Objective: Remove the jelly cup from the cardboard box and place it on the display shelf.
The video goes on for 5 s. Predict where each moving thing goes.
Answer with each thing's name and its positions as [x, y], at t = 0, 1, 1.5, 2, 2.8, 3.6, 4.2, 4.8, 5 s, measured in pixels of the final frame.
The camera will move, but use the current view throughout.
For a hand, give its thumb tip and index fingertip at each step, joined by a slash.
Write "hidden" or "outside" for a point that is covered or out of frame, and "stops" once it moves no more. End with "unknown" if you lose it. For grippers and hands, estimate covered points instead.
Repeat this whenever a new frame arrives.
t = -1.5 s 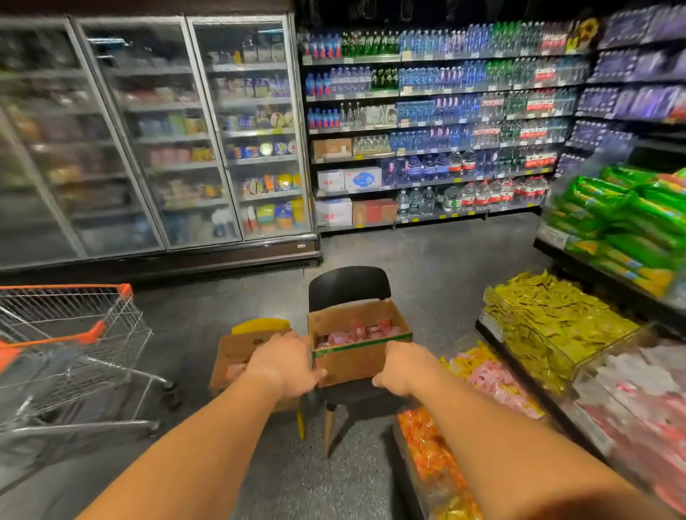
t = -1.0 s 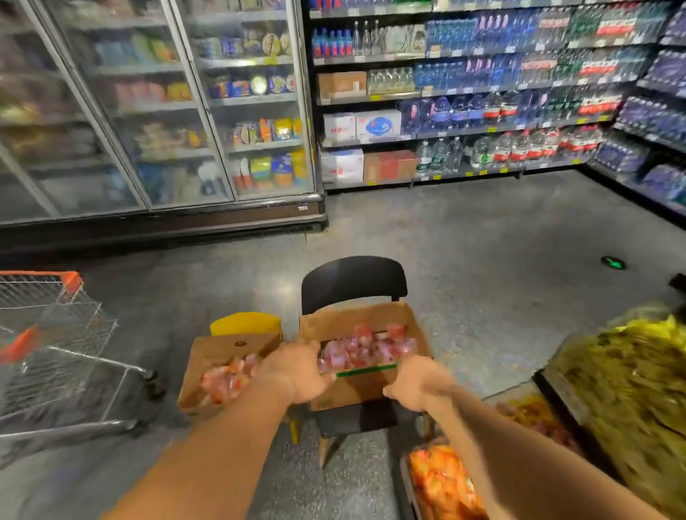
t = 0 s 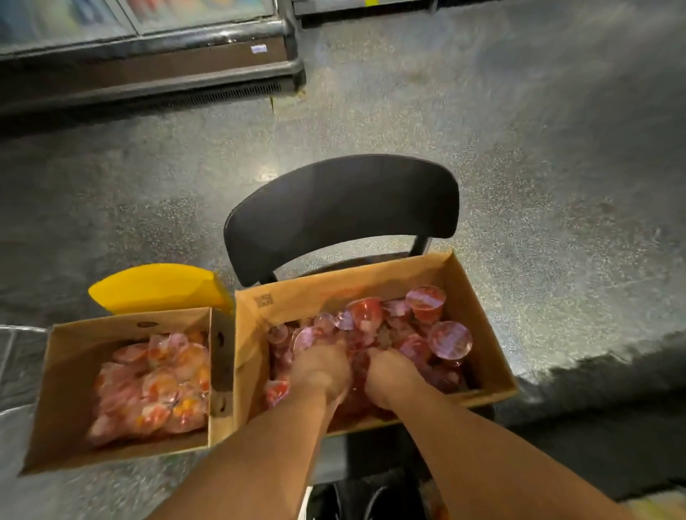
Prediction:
left hand: [337, 360]/[338, 352] [402, 269]/[408, 247] unknown
right hand: [367, 378]/[366, 367] [466, 352]/[481, 263] unknown

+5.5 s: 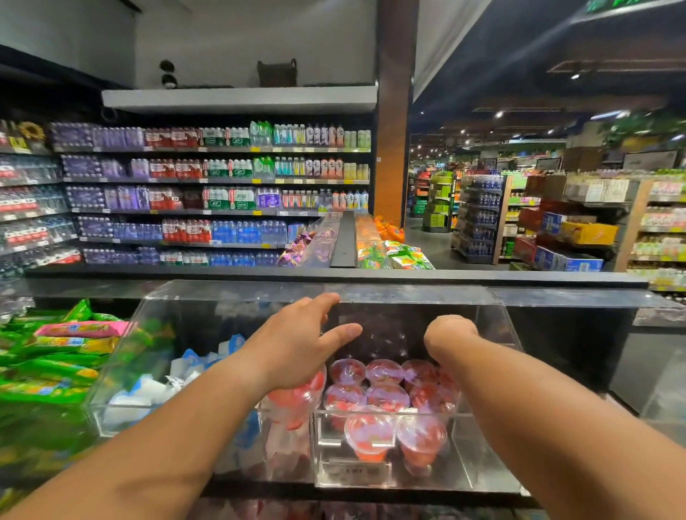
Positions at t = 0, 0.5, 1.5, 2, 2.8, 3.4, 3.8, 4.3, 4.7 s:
red jelly cup: [432, 346] [458, 348] stops
red jelly cup: [296, 398] [366, 360] [416, 363] hidden hidden hidden hidden hidden hidden
left hand: [355, 322]/[338, 287] [395, 272]/[369, 284] [346, 293]/[331, 308] [333, 319]/[309, 314] unknown
right hand: [448, 356]/[444, 343] [356, 401]/[358, 327] [415, 353]/[418, 333] [411, 362]/[415, 341] unknown

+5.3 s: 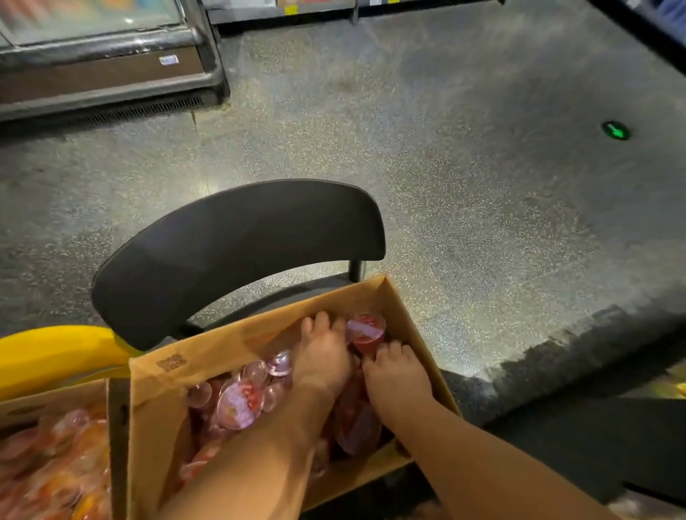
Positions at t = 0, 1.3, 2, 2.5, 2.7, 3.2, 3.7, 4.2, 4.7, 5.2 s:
left hand: [349, 341]/[345, 324] [369, 272]/[355, 297] unknown
right hand: [380, 379]/[388, 395] [559, 449]/[573, 383] unknown

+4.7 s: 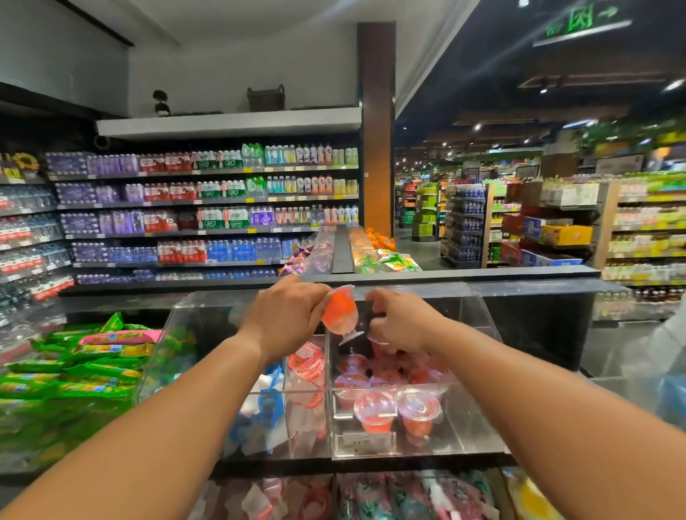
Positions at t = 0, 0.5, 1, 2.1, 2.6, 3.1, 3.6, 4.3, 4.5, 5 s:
red jelly cup: [340, 312] [379, 333] [348, 335] hidden hidden hidden [351, 342] stops
red jelly cup: hidden hidden hidden [353, 316] [366, 313] [391, 330] [418, 355] [423, 360] stops
left hand: [331, 289]/[331, 299] [327, 293]/[324, 285] [306, 295]/[304, 289] [341, 247]/[360, 285] [339, 250]/[365, 282] [371, 249]/[378, 254] [340, 282]/[348, 294] [347, 329]/[335, 313] [334, 348]/[316, 319] outside
right hand: [371, 320]/[366, 293] [373, 336]/[382, 318] [341, 340]/[354, 324] [337, 351]/[348, 297] [353, 345]/[353, 290] [378, 316]/[391, 307] [417, 362]/[425, 353] [408, 349]/[426, 327] [414, 361]/[434, 334] outside

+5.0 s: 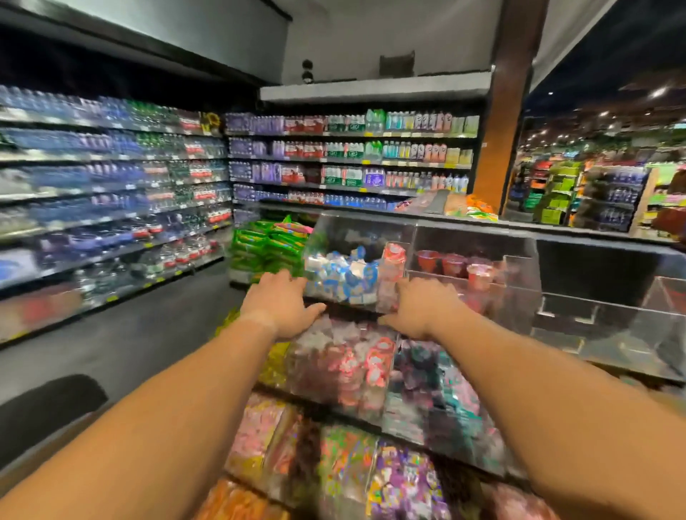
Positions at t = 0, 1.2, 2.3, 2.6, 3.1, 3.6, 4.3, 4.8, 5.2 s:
red jelly cup: hidden hidden hidden hidden [91, 447] [83, 439] [83, 313] [234, 265] [418, 286]
red jelly cup: hidden hidden hidden hidden hidden [54, 460] [56, 337] [190, 293] [354, 309]
red jelly cup: hidden hidden hidden hidden hidden [28, 479] [25, 362] [173, 306] [331, 315]
left hand: [323, 302]/[302, 284] outside [44, 499]/[54, 494] [42, 496]/[47, 497] [36, 500]/[36, 495] [46, 452]/[40, 461] [57, 327]/[55, 324] [200, 275]/[208, 268] [358, 287]/[362, 274]
right hand: [375, 317]/[396, 293] [5, 461]/[28, 444] [91, 465]/[108, 451] [97, 463]/[109, 456] [84, 449]/[100, 435] [83, 433]/[97, 423] [67, 313]/[93, 322] [226, 272]/[237, 274] [392, 293]/[424, 289]

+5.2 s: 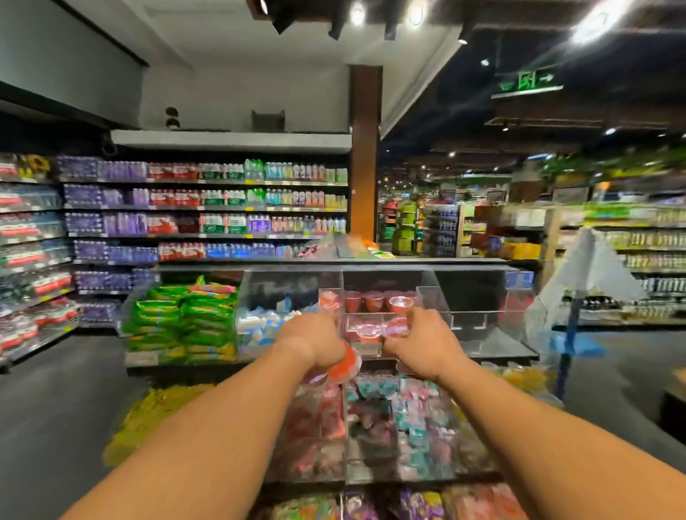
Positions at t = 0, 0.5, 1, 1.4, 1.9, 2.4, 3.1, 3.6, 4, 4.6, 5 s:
red jelly cup: [396, 329] [396, 284] [375, 293] [373, 302] [375, 305] [379, 298] stops
red jelly cup: [343, 365] [359, 301] [350, 276] [351, 273] [352, 274] [373, 272] [351, 303] stops
red jelly cup: [316, 376] [338, 306] [331, 285] [333, 282] [332, 282] [352, 279] [319, 283] [328, 281] [357, 273] [377, 275] [395, 310]
left hand: [340, 342]/[335, 329] [356, 284]/[354, 279] [345, 263]/[342, 262] [346, 261]/[344, 259] [347, 263]/[345, 260] [366, 263]/[363, 259] [334, 266]/[336, 254] [343, 263]/[343, 251] [361, 244]/[357, 234] [365, 260]/[365, 264] [357, 265]/[354, 265]
right hand: [380, 341]/[400, 331] [387, 288]/[402, 276] [371, 296]/[381, 289] [368, 305]/[380, 296] [366, 302]/[378, 288] [368, 287]/[370, 267] [349, 311]/[349, 295] [352, 290]/[348, 280] [353, 273]/[357, 243] [371, 282]/[378, 270] [382, 304]/[396, 304]

